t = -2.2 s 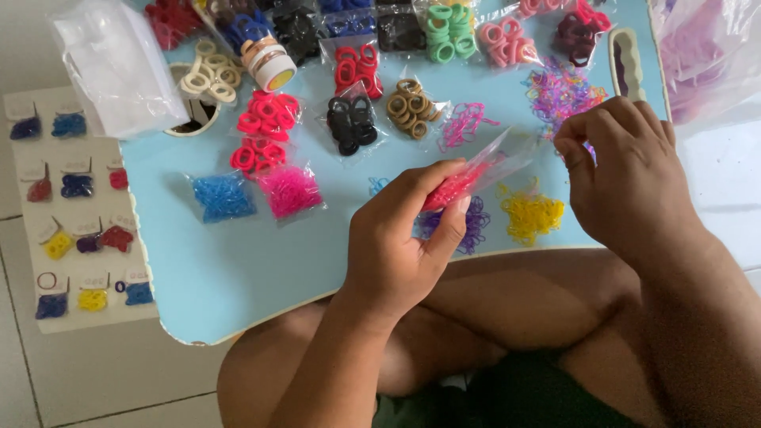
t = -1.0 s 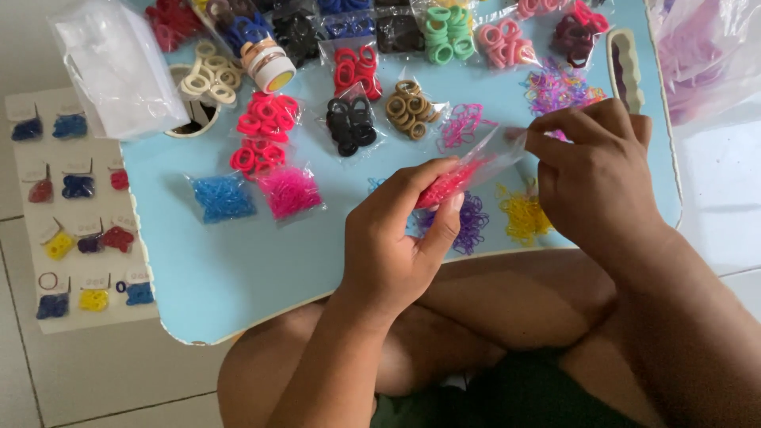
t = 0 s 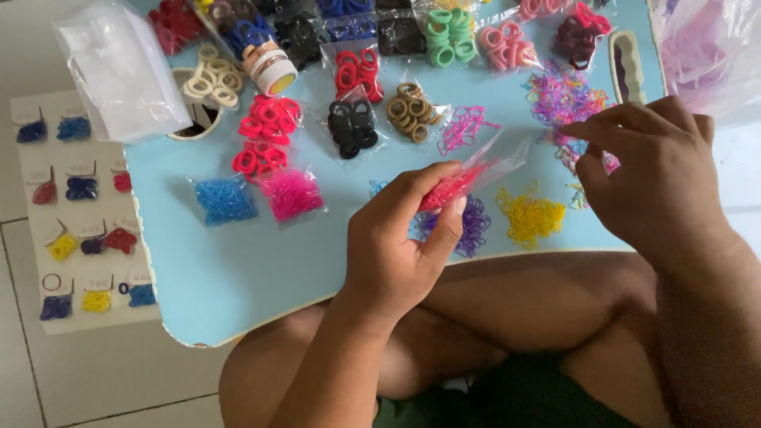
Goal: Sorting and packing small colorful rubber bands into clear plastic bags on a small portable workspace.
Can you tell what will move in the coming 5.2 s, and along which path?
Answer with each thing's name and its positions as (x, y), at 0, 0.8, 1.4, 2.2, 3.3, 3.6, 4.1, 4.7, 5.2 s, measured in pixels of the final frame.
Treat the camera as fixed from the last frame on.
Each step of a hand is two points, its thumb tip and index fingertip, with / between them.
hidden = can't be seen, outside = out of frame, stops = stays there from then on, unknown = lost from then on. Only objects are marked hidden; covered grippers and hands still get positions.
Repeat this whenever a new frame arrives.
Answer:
clear plastic bag of red rubber bands: (467, 180) (468, 179) (465, 178) (465, 178) (462, 176) (461, 177) (437, 164) (365, 142) (380, 146)
left hand: (454, 200)/(457, 168) (454, 201)/(457, 169) (455, 200)/(457, 166) (454, 198)/(454, 166) (454, 197)/(454, 165) (453, 199)/(452, 167) (433, 183)/(432, 154) (378, 168)/(367, 142) (390, 171)/(379, 146)
right hand: (594, 147)/(562, 131) (549, 143)/(548, 136) (528, 157)/(530, 148) (509, 164)/(525, 162) (536, 157)/(533, 140) (546, 147)/(540, 145) (539, 148)/(536, 150) (539, 141)/(532, 128) (548, 146)/(542, 135)

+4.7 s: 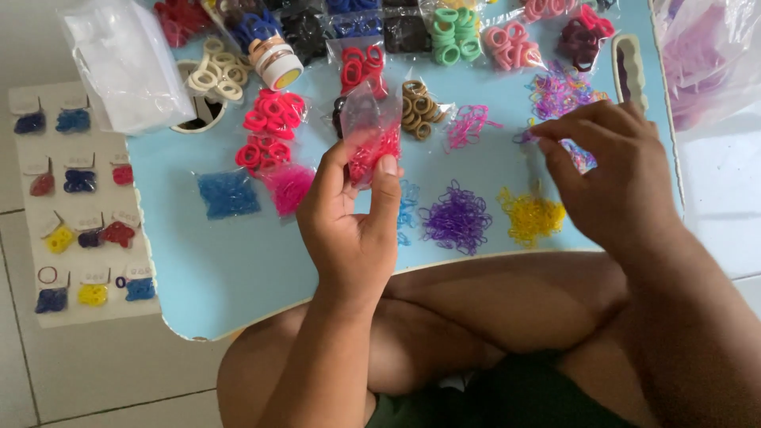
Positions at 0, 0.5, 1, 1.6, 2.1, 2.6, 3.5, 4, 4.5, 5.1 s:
clear plastic bag of red rubber bands: (372, 137) (387, 142) (390, 142) (392, 144) stops
left hand: (384, 163)/(374, 137) (397, 167)/(386, 141) (397, 167)/(386, 141) (400, 167)/(389, 141) stops
right hand: (543, 140)/(536, 128) (551, 146)/(545, 135) (542, 135)/(542, 129) (551, 149)/(550, 148) (496, 158)/(498, 153) (551, 127)/(548, 118) (541, 147)/(534, 130) (547, 141)/(544, 131) (554, 133)/(553, 130) (541, 122)/(537, 114)

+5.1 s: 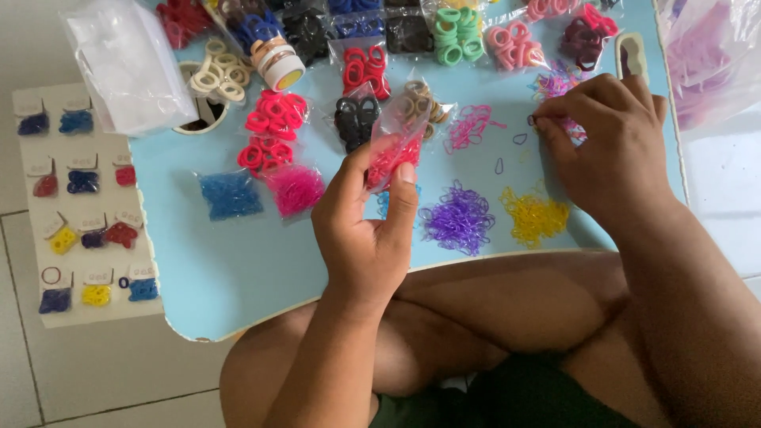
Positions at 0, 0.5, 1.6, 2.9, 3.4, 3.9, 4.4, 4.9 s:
right hand: (544, 121)/(539, 114) (535, 125)/(535, 118) (523, 173)/(486, 160) (577, 157)/(529, 170) (569, 157)/(521, 157) (591, 148)/(545, 134) (584, 173)/(532, 187) (553, 188)/(537, 183)

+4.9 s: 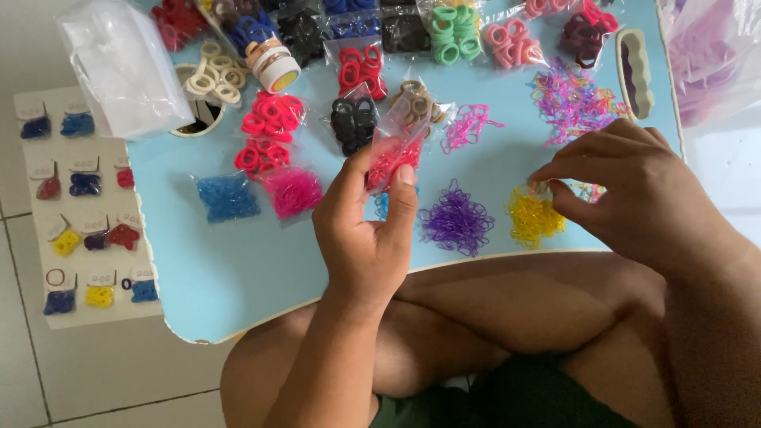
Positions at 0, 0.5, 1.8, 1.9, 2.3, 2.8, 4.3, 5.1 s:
right hand: (553, 188)/(536, 183) (551, 185)/(544, 180) (551, 162)/(546, 152) (544, 190)/(541, 183) (547, 208)/(545, 198) (541, 206)/(540, 208) (563, 164)/(556, 160) (562, 155)/(523, 139)

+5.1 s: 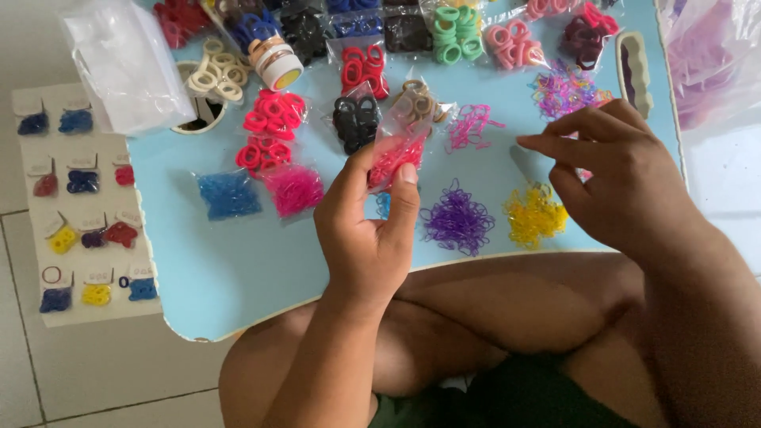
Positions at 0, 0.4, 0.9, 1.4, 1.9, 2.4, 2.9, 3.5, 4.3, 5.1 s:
clear plastic bag of red rubber bands: (400, 147) (402, 149) (401, 149) (402, 149) (403, 149) (406, 148) (414, 153) (444, 171) (458, 178) (444, 167)
left hand: (401, 170)/(397, 145) (405, 170)/(399, 143) (404, 169)/(399, 144) (404, 171)/(399, 143) (406, 170)/(398, 143) (407, 170)/(402, 146) (419, 175)/(414, 156) (447, 184)/(447, 174) (458, 189)/(446, 184) (439, 185)/(447, 166)
right hand: (563, 156)/(524, 140) (523, 214)/(525, 206) (527, 211)/(530, 209) (534, 203)/(527, 202) (528, 160)/(519, 138) (558, 160)/(537, 144) (597, 135)/(584, 120) (532, 167)/(502, 147) (547, 164)/(524, 144) (503, 149)/(495, 136)

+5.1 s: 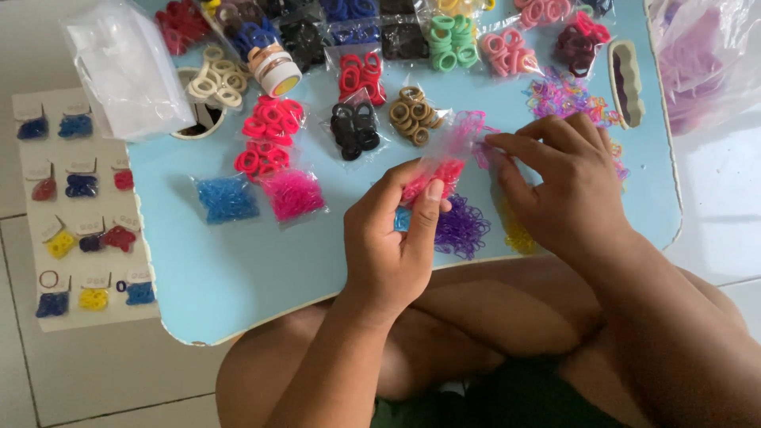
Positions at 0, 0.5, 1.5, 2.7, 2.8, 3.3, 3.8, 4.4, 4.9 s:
small red rubber band: hidden hidden (624, 122) (527, 154) stops
right hand: (497, 152)/(489, 139) (496, 137)/(495, 131) (623, 121)/(633, 117) (592, 129)/(589, 117) (591, 127)/(593, 117) (534, 143)/(532, 138) (542, 153)/(539, 142) (555, 147)/(556, 150) (556, 149)/(545, 148)

